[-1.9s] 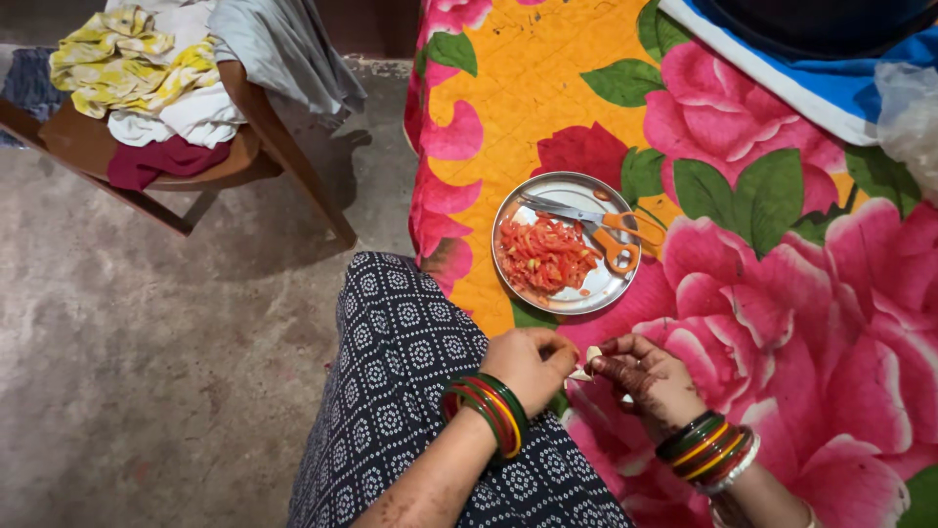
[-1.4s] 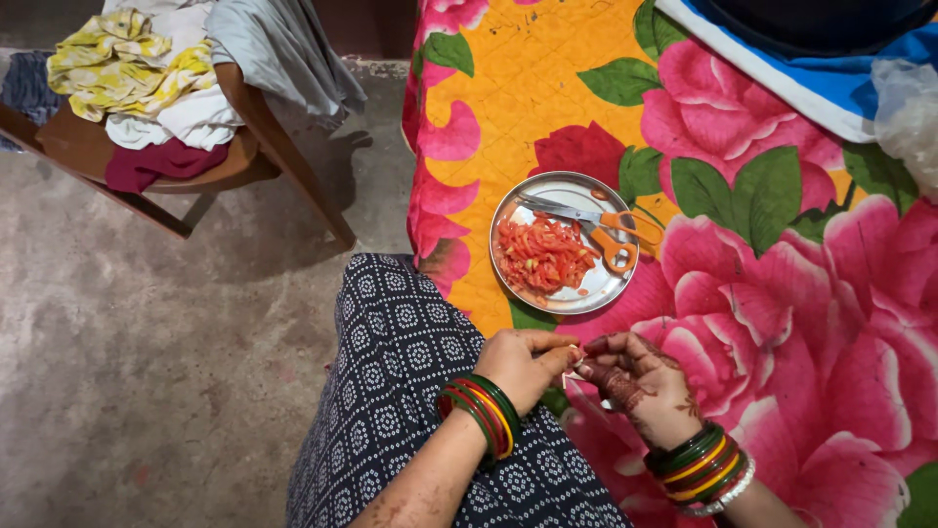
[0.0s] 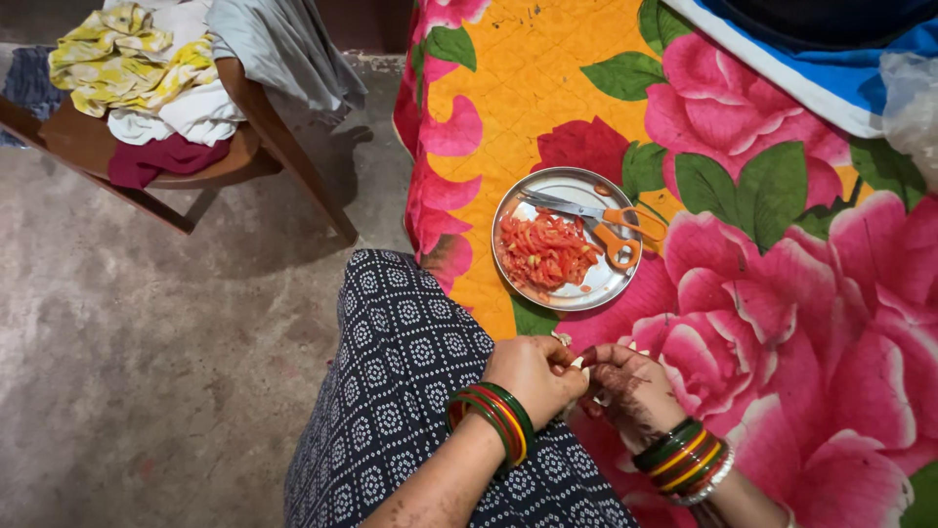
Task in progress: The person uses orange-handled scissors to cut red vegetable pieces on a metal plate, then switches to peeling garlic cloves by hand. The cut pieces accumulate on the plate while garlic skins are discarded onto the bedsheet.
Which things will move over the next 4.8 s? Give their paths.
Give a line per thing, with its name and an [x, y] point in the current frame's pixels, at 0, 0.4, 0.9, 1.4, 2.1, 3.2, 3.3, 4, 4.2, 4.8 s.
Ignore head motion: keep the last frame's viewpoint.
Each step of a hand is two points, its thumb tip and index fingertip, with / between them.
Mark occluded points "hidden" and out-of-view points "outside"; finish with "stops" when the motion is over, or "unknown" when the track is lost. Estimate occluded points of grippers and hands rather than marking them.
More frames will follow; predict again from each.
small white garlic clove: [579, 362] [572, 343] [614, 381] hidden hidden hidden hidden hidden hidden hidden
small white garlic clove: hidden hidden hidden hidden hidden [579, 359] [579, 360] [615, 332] [593, 341] [584, 350]
left hand: [581, 373]/[569, 363] [569, 346]/[568, 353] [565, 346]/[559, 347] [563, 342]/[558, 347] [560, 342]/[552, 346] [571, 362]/[569, 360] [568, 362]/[567, 363] [571, 341]/[565, 356] [564, 332]/[563, 359] [576, 353]/[577, 357]
right hand: [593, 361]/[583, 356] [583, 364]/[579, 342] [618, 384]/[607, 374] [610, 386]/[612, 385] [595, 376]/[601, 373] [593, 373]/[594, 360] [592, 373]/[590, 362] [627, 341]/[615, 342] [612, 354]/[594, 347] [595, 365]/[586, 346]

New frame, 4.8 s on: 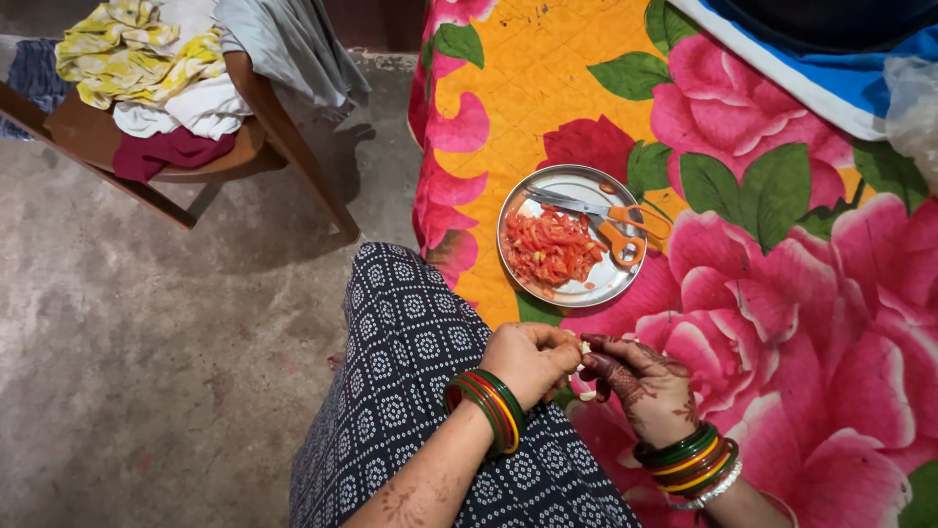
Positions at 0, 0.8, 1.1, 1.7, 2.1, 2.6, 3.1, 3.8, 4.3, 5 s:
small white garlic clove: [585, 348] [584, 353] [587, 358] [600, 352] [639, 323] [599, 365] [596, 370] hidden hidden hidden
bunch of papery garlic skins: hidden hidden hidden [537, 356] [547, 348] [560, 339] [548, 372] [537, 361] [534, 363] [539, 371]
left hand: [577, 350]/[578, 354] [584, 359]/[579, 366] [579, 356]/[574, 358] [541, 325]/[548, 334] [557, 332]/[561, 339] [550, 323]/[560, 331] [552, 301]/[583, 349] [528, 298]/[562, 327] [541, 312]/[562, 327] [550, 316]/[570, 329]
right hand: [595, 362]/[587, 343] [598, 357]/[592, 350] [611, 348]/[592, 348] [622, 348]/[606, 352] [643, 335]/[636, 328] [612, 368]/[585, 354] [608, 344]/[603, 329] [624, 365]/[616, 365] [622, 380]/[617, 375] [596, 389]/[606, 381]

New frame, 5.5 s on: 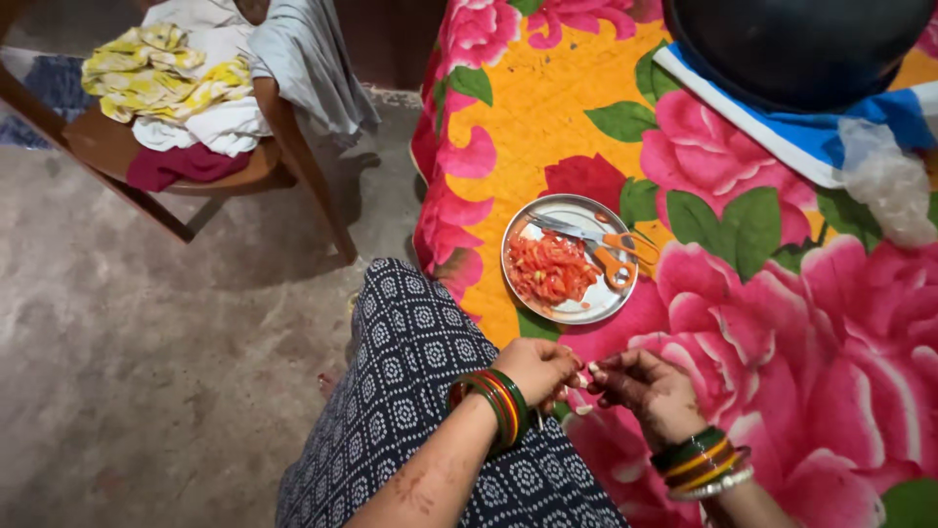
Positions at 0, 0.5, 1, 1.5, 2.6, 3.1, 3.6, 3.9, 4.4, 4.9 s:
small white garlic clove: [592, 370] [584, 360] [579, 358] [605, 343] [582, 355] [580, 355] [607, 332] [584, 351] [579, 355] [578, 356]
bunch of papery garlic skins: [538, 411] [539, 405] [541, 393] [542, 380] hidden hidden [540, 394] [544, 390] [541, 400] [539, 403]
left hand: [572, 359]/[578, 369] [578, 361]/[577, 371] [579, 360]/[572, 362] [548, 334]/[561, 351] [574, 353]/[574, 356] [577, 359]/[573, 363] [558, 340]/[559, 349] [562, 346]/[566, 343] [572, 351]/[575, 359] [573, 353]/[569, 360]
right hand: [612, 376]/[610, 367] [602, 372]/[597, 356] [594, 372]/[589, 358] [621, 351]/[608, 347] [598, 365]/[589, 349] [604, 365]/[597, 351] [621, 339]/[602, 338] [599, 360]/[590, 347] [600, 365]/[590, 349] [593, 367]/[580, 351]

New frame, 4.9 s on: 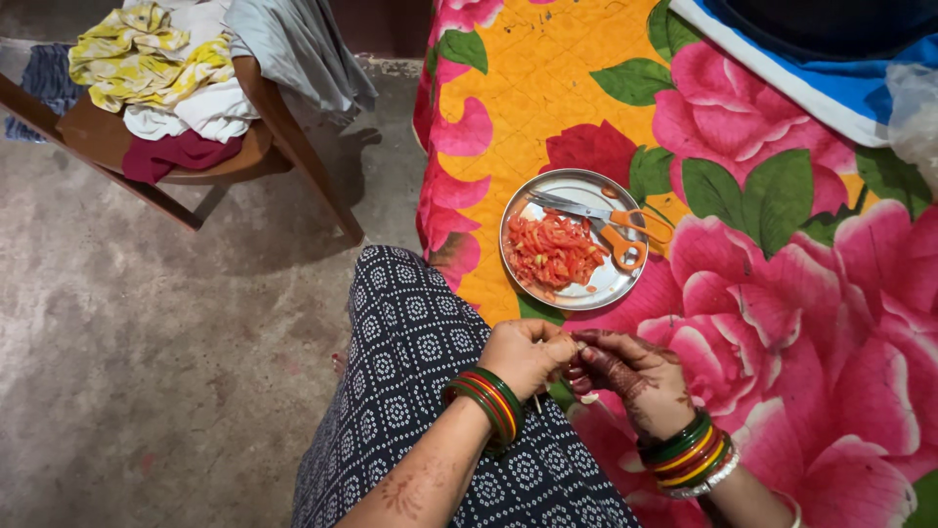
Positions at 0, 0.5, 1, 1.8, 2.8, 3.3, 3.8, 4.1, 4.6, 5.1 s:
small white garlic clove: [579, 346] [584, 337] [587, 339] [579, 345] [594, 329] [587, 350] [588, 350] [588, 355] [582, 348] [589, 345]
bunch of papery garlic skins: [538, 397] [544, 368] [542, 348] hidden [544, 386] [546, 350] [543, 391] [540, 396] [538, 400] [547, 349]
left hand: [573, 344]/[570, 351] [556, 322]/[558, 340] [576, 343]/[575, 338] [575, 347]/[571, 350] [572, 341]/[579, 346] [578, 351]/[578, 352] [570, 345]/[579, 355] [577, 348]/[580, 356] stops
right hand: [596, 358]/[582, 341] [607, 348]/[597, 334] [602, 350]/[594, 334] [604, 358]/[593, 343] [609, 339]/[598, 324] [606, 359]/[599, 347] [608, 362]/[598, 348] [603, 363]/[597, 350] [596, 355]/[589, 347] [610, 349]/[598, 344]

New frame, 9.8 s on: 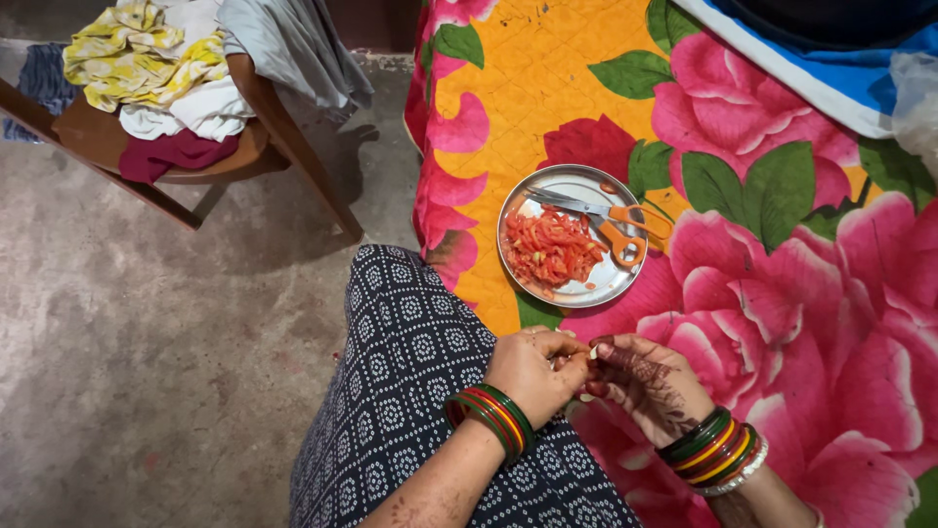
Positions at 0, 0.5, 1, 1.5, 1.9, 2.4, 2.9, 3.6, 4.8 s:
bunch of papery garlic skins: [551, 362] [551, 361] [547, 374] [544, 386] [541, 396] [540, 402] [540, 402] [546, 348] hidden
left hand: [581, 357]/[581, 350] [581, 360]/[579, 355] [580, 360]/[575, 358] [566, 347]/[578, 346] [568, 345]/[572, 344] [578, 352]/[579, 356] [579, 349]/[576, 354] [576, 348]/[572, 341] [573, 337]/[567, 342]
right hand: [618, 351]/[601, 348] [617, 351]/[599, 347] [608, 356]/[590, 351] [619, 355]/[598, 344] [611, 356]/[602, 346] [608, 364]/[601, 352] [602, 354]/[586, 344] [623, 342]/[602, 341] [609, 358]/[587, 363]

